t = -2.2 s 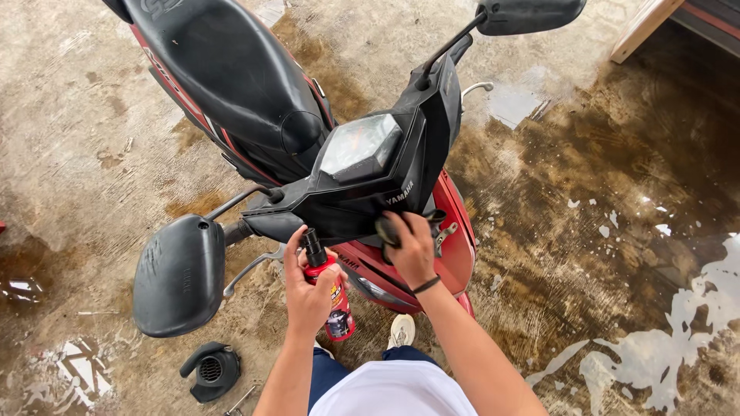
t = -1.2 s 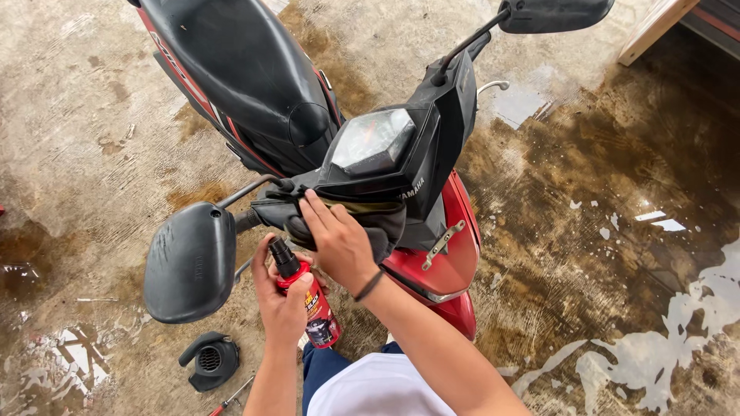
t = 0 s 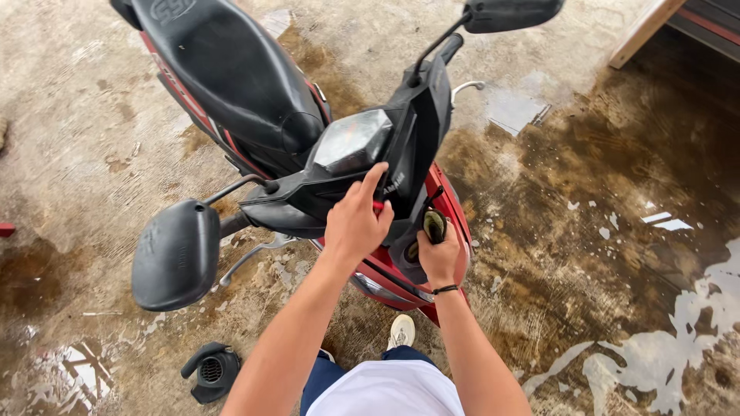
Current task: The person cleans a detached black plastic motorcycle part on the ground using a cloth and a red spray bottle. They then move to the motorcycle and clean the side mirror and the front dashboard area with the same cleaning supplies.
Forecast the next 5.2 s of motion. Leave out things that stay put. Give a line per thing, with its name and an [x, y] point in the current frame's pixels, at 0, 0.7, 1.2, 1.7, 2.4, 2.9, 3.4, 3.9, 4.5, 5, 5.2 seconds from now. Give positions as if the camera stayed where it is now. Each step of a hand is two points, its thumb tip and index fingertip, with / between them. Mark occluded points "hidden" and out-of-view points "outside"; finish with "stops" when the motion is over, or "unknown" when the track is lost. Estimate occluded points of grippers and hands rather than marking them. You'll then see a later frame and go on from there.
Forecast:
red spray bottle: [376, 209] [402, 186] [394, 189] [379, 195] [372, 200] [379, 198] [377, 199] stops
dark gray and olive cloth: [423, 239] [436, 220] [408, 221] [411, 221] [408, 213] [418, 195] [416, 210] [416, 191] [422, 194] [422, 198] [425, 183]
left hand: [387, 205]/[381, 162] [404, 182]/[413, 142] [405, 183]/[407, 140] [399, 185]/[388, 144] [390, 183]/[372, 144] [393, 184]/[375, 145] [392, 183]/[377, 146] [389, 186]/[373, 147] stops
right hand: [421, 229]/[432, 214] [433, 212]/[443, 197] [400, 223]/[409, 196] [405, 217]/[413, 193] [396, 229]/[395, 199] [401, 215]/[410, 175] [399, 218]/[408, 177] [399, 219]/[409, 178] [399, 213]/[410, 171] [398, 215]/[397, 171] [399, 212]/[394, 172]

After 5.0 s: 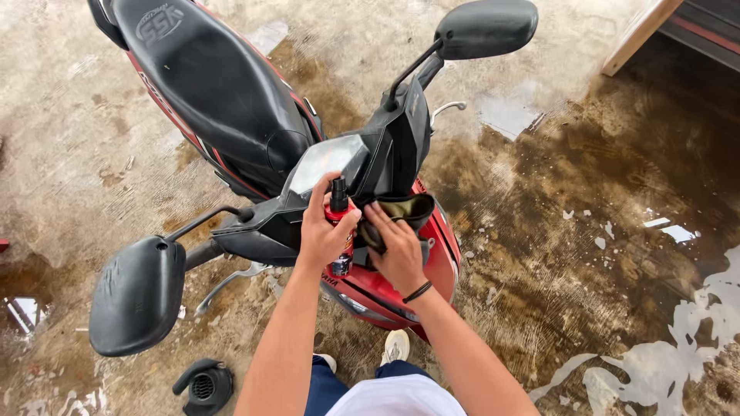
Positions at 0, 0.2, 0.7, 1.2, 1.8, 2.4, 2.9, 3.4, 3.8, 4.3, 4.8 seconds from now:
red spray bottle: [341, 228] [339, 225] [343, 229] [342, 226] [318, 177] [317, 181] [319, 178] [340, 185] [358, 190] [346, 213] [344, 207]
dark gray and olive cloth: [395, 220] [398, 204] [398, 218] [396, 225] [402, 233] [405, 232] [404, 231] [405, 231] [409, 222] [424, 211] [421, 198]
left hand: [357, 207]/[338, 168] [355, 208]/[337, 170] [358, 210]/[341, 171] [358, 208]/[341, 170] [379, 168]/[405, 132] [382, 174]/[406, 143] [383, 170]/[404, 139] [392, 169]/[408, 132] [385, 168]/[376, 97] [358, 191]/[334, 137] [355, 191]/[328, 138]
right hand: [372, 236]/[367, 192] [373, 234]/[364, 194] [376, 226]/[377, 186] [376, 247]/[383, 206] [377, 250]/[388, 212] [375, 251]/[391, 208] [374, 249]/[389, 207] [375, 248]/[390, 206] [379, 243]/[392, 199] [400, 225]/[399, 184] [403, 222]/[396, 174]

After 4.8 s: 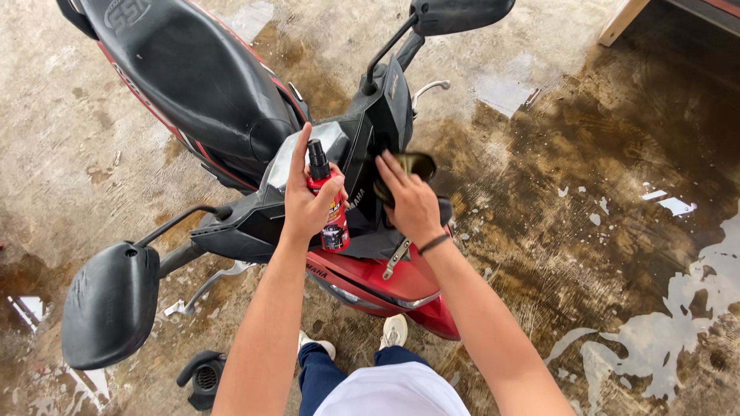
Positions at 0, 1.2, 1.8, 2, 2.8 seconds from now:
dark gray and olive cloth: [408, 185] [407, 164] [387, 192] [397, 175] [404, 142]
left hand: [339, 182]/[307, 128] [349, 189]/[324, 139] [342, 184]/[313, 139] [341, 187]/[313, 143] [348, 183]/[321, 137]
right hand: [392, 210]/[381, 162] [390, 195]/[383, 146] [363, 220]/[349, 171] [367, 192]/[361, 141] [380, 171]/[375, 112]

